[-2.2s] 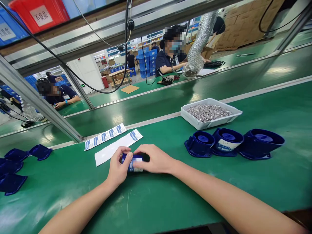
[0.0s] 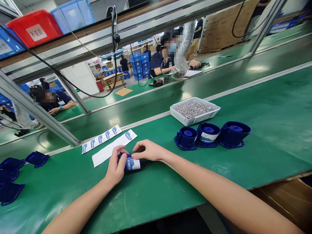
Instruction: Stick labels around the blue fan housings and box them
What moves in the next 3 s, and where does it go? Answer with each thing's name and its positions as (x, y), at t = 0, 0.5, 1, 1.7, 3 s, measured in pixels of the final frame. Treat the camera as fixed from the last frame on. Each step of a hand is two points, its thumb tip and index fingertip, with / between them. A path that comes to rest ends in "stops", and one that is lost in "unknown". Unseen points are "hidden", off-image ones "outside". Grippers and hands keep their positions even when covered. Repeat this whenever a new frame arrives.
blue fan housing: (131, 163) (131, 159) (130, 155) (130, 155) (126, 157)
left hand: (124, 154)/(124, 148) (111, 153)/(118, 144) (122, 159)/(124, 148) (122, 159)/(124, 148) (122, 155)/(123, 154)
right hand: (132, 158)/(133, 153) (129, 151)/(126, 156) (133, 149)/(126, 153) (132, 149)/(125, 153) (129, 156)/(125, 147)

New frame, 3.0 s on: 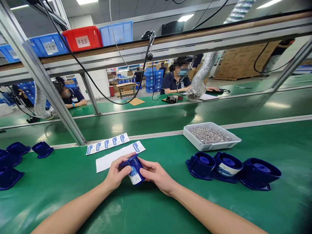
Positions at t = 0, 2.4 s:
blue fan housing: (134, 170) (139, 173)
left hand: (130, 167)/(131, 165) (131, 164)/(134, 159)
right hand: (139, 169)/(133, 157) (138, 181)/(134, 158)

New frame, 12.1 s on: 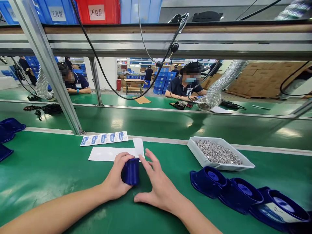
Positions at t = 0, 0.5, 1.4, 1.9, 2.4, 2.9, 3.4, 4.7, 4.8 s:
blue fan housing: (131, 172) (127, 167) stops
blue and white label: (138, 147) (143, 162) (145, 146) (140, 165) (136, 170) stops
left hand: (132, 180)/(134, 158) (127, 177)/(130, 154) (132, 175)/(130, 154) (126, 174)/(129, 153) (128, 175)/(131, 153) stops
right hand: (135, 196)/(139, 154) (151, 163)/(152, 165) (145, 168)/(150, 153) (146, 165)/(148, 167) (142, 170)/(144, 173) stops

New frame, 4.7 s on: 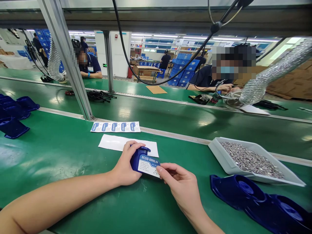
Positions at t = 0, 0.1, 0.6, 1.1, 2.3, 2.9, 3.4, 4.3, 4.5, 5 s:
blue fan housing: (140, 160) (140, 160) (140, 160) (140, 160) (144, 165) (148, 168) (150, 171) (151, 158) (149, 161) (147, 164)
blue and white label: (149, 166) (149, 166) (149, 166) (149, 166) (152, 171) (155, 172) (156, 181) (155, 159) (154, 161) (151, 166)
left hand: (141, 169)/(147, 146) (141, 169)/(146, 146) (141, 169)/(146, 147) (140, 169)/(146, 147) (146, 172)/(153, 154) (147, 175)/(156, 155) (150, 176)/(160, 162) (146, 165)/(142, 142) (144, 168)/(147, 150) (148, 173)/(145, 157)
right hand: (156, 168)/(157, 168) (156, 168)/(157, 168) (157, 167)/(157, 167) (156, 167)/(157, 167) (155, 161)/(158, 152) (145, 177)/(152, 153) (150, 172)/(155, 159) (159, 174)/(154, 150) (155, 175)/(152, 150) (151, 178)/(149, 154)

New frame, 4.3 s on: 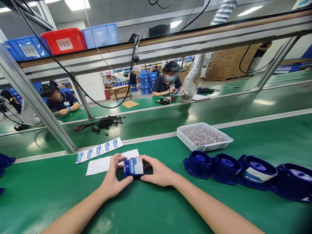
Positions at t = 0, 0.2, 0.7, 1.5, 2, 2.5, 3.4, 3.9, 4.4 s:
blue fan housing: (133, 167) (132, 170) (131, 174) (130, 177) (130, 182) (130, 179) (131, 185) (130, 184) (132, 188)
blue and white label: (136, 166) (135, 169) (134, 174) (134, 176) (134, 185) (132, 180) (132, 187) (132, 185) (134, 193)
left hand: (130, 176)/(122, 156) (129, 179)/(127, 161) (132, 182)/(127, 169) (133, 186)/(127, 174) (134, 177)/(129, 162) (127, 165)/(126, 160) (124, 168)/(127, 164) (123, 168)/(129, 164) (126, 177)/(130, 164)
right hand: (143, 179)/(135, 159) (139, 182)/(133, 160) (135, 185)/(131, 164) (136, 186)/(132, 168) (134, 176)/(135, 175) (131, 194)/(128, 171) (129, 175)/(133, 179) (126, 194)/(128, 178) (125, 184)/(130, 180)

